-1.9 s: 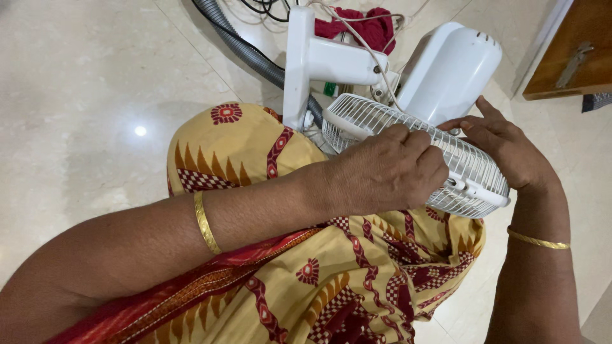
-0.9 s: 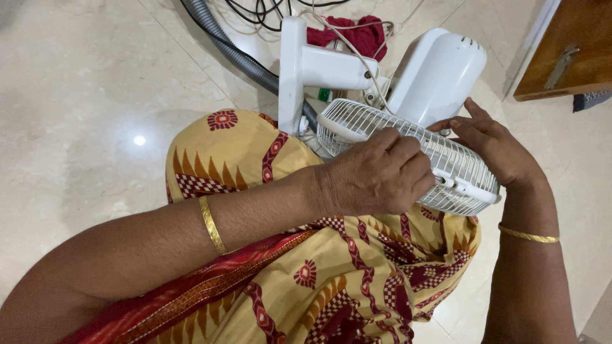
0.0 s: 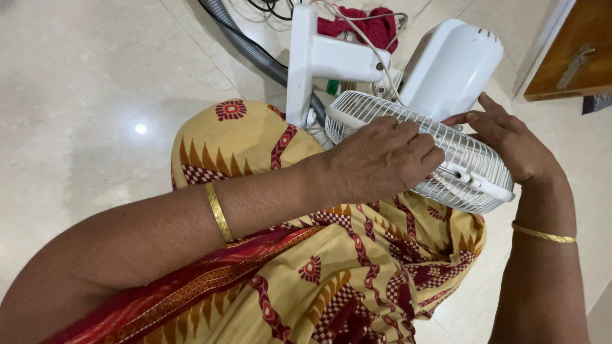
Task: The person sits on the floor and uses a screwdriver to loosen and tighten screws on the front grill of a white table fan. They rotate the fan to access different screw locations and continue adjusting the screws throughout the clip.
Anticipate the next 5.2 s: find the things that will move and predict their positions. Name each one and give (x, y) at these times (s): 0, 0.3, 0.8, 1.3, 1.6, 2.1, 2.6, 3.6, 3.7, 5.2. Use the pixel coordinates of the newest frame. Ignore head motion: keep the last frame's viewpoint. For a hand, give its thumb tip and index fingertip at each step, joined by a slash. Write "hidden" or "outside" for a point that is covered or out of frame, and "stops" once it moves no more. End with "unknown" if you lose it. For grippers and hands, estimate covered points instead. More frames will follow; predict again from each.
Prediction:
yellow-handled screwdriver: (435, 166) (435, 167) (435, 169) (435, 168) (436, 169) (429, 162) (432, 169) (427, 170) stops
left hand: (424, 162)/(414, 156) (421, 173)/(417, 156) (420, 164)/(415, 160) (420, 167)/(416, 162) (418, 166)/(415, 163) (423, 167)/(439, 157) (415, 167)/(415, 165) (413, 171)/(423, 154) (413, 167)/(419, 159) (412, 179)/(414, 164)
right hand: (475, 120)/(470, 98) (483, 118)/(477, 98) (480, 121)/(479, 100) (475, 124)/(455, 120) (472, 123)/(452, 123) (463, 128)/(448, 129) (463, 125)/(448, 123) (458, 125)/(444, 123) (462, 125)/(446, 125) (464, 123)/(448, 125)

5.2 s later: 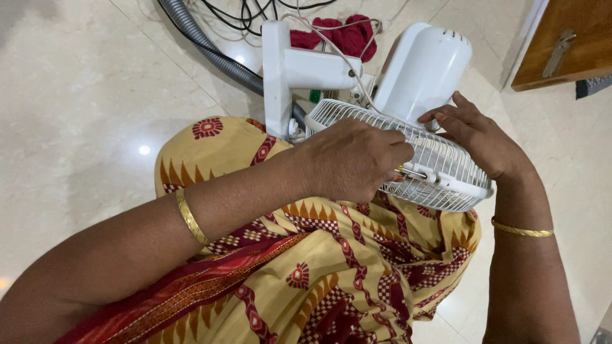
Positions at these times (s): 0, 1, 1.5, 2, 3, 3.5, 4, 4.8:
left hand: (389, 177)/(389, 162) (389, 181)/(376, 173) (386, 177)/(390, 164) (395, 185)/(398, 156) (387, 171)/(386, 162) (383, 179)/(397, 159) (393, 179)/(387, 161) (390, 175)/(394, 162)

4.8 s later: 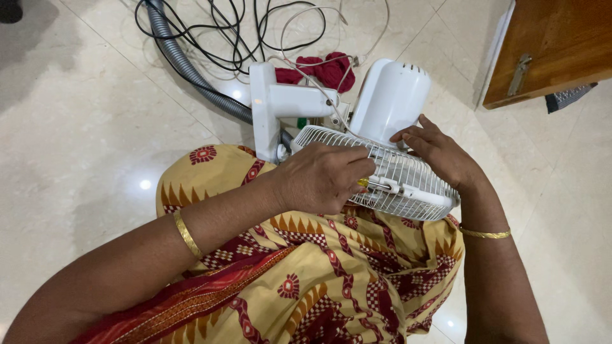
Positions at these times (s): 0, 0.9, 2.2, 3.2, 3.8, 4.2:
yellow-handled screwdriver: (364, 183) (366, 181) (364, 178) (363, 174) (372, 158) (371, 155)
left hand: (359, 187)/(361, 175) (367, 184)/(348, 180) (364, 182)/(352, 177) (359, 180)/(359, 167) (370, 167)/(372, 152) (376, 163)/(365, 152)
right hand: (405, 136)/(396, 140) (409, 134)/(398, 140) (409, 130)/(399, 137) (415, 122)/(404, 128) (417, 117)/(404, 127) (406, 121)/(406, 132)

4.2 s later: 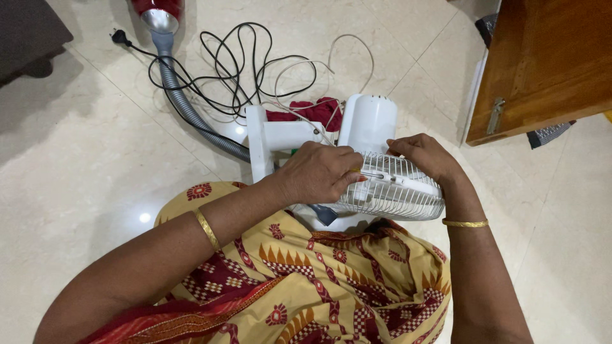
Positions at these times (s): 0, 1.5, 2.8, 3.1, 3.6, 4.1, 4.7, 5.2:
white table fan: (364, 163) (362, 176) (344, 200) (338, 200) stops
yellow-handled screwdriver: (357, 172) (363, 163) (355, 143) (351, 145) (359, 146) stops
left hand: (361, 179)/(351, 170) (369, 168)/(348, 168) (359, 140)/(349, 145) (354, 158)/(349, 146) (353, 153)/(357, 145) stops
right hand: (389, 146)/(391, 156) (389, 143)/(390, 158) (405, 152)/(391, 156) (400, 153)/(389, 150) (397, 168)/(390, 157) (395, 167)/(389, 158) stops

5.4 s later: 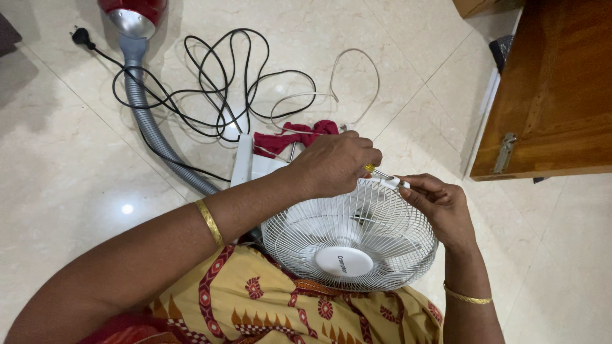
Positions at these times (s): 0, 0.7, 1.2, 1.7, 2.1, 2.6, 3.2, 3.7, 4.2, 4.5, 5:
white table fan: (345, 218) (341, 218) (345, 219) (349, 221) (350, 221) (350, 221) (350, 221) (351, 220) (350, 220) (350, 219) (364, 210)
yellow-handled screwdriver: (370, 169) (368, 171) (369, 172) (364, 170) (363, 169) (366, 170) (365, 170) (365, 170) (364, 170) (364, 167) (368, 148)
left hand: (366, 177)/(369, 170) (363, 180)/(361, 170) (371, 172)/(355, 174) (362, 179)/(358, 171) (367, 178)/(356, 172) (367, 177)/(362, 171) (368, 181)/(364, 171) (365, 175)/(359, 174) (368, 171)/(356, 175) (364, 171)/(353, 169) (364, 151)/(365, 154)
right hand: (403, 192)/(399, 181) (401, 193)/(396, 182) (398, 195)/(397, 186) (396, 193)/(396, 185) (394, 197)/(397, 184) (394, 195)/(394, 185) (393, 194)/(392, 185) (390, 192)/(390, 184) (389, 193)/(388, 184) (389, 192)/(388, 184) (419, 184)/(415, 173)

